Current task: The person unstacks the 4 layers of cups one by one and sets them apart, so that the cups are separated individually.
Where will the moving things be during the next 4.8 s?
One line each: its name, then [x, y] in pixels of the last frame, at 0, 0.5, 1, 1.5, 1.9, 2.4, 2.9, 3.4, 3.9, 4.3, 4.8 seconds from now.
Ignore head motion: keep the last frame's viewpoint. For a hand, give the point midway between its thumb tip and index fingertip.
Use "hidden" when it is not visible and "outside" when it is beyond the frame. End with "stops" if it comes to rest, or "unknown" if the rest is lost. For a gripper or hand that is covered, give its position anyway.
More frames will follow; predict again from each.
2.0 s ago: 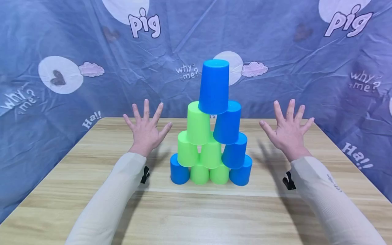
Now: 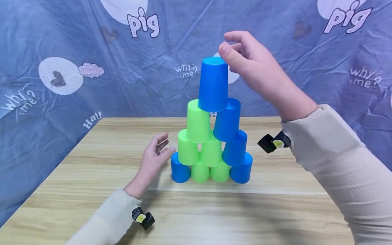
blue plastic cup: [213, 85] [213, 85] [213, 85] [214, 84] [214, 85] [214, 84] [228, 73] [250, 62] [284, 59] [298, 65] [314, 82]
left hand: [173, 141] [181, 155] [185, 161] stops
right hand: [227, 39] [214, 51] [211, 63] [211, 68] [212, 77] [212, 78] [226, 65] [251, 51] [289, 47] [305, 56] [324, 74]

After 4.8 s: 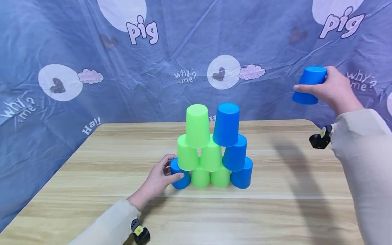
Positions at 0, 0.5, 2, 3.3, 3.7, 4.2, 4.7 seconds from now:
blue plastic cup: [310, 85] [326, 101] [320, 137] [313, 142] stops
right hand: [319, 77] [339, 92] [330, 130] [332, 125] [330, 101] [312, 83] [284, 84]

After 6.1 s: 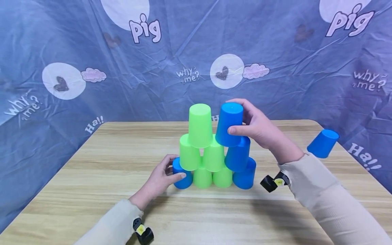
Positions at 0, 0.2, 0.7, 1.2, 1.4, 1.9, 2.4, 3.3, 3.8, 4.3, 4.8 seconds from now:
blue plastic cup: [230, 125] [230, 124] [229, 124] [235, 119] [238, 117] [259, 109] [276, 110] [299, 116] [307, 124] [304, 129] [302, 134]
right hand: [232, 115] [231, 115] [230, 117] [236, 111] [240, 108] [262, 100] [280, 100] [308, 106] [316, 114] [313, 120] [312, 126]

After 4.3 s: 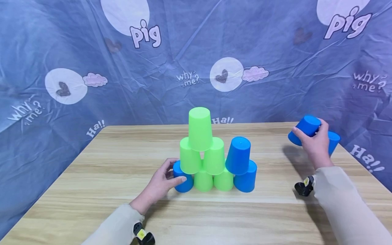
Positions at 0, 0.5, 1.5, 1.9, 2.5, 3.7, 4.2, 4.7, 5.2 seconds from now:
blue plastic cup: [304, 131] [303, 136] [301, 139] [301, 140] stops

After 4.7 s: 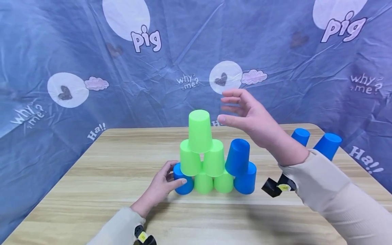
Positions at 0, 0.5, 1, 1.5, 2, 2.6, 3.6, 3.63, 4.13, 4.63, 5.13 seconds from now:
green plastic cup: [200, 131] [200, 131] [200, 131] [200, 131] [200, 131] [205, 126] [256, 109] [258, 110] [283, 117] [304, 132] [320, 141]
right hand: [225, 105] [212, 112] [205, 115] [201, 122] [201, 125] [207, 117] [261, 100] [263, 100] [289, 109] [309, 125] [322, 136]

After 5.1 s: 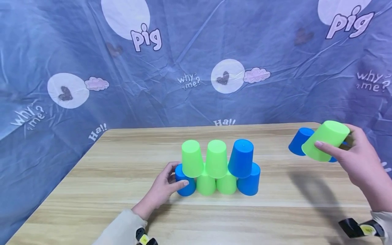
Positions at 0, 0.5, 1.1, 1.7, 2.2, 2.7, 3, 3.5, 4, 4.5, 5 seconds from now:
green plastic cup: [325, 141] [327, 150] [352, 160] [363, 167] [354, 167] [357, 168] [358, 169] [355, 173] stops
right hand: [328, 137] [342, 144] [361, 152] [377, 158] [375, 157] [375, 159] [376, 161] [383, 154] unknown

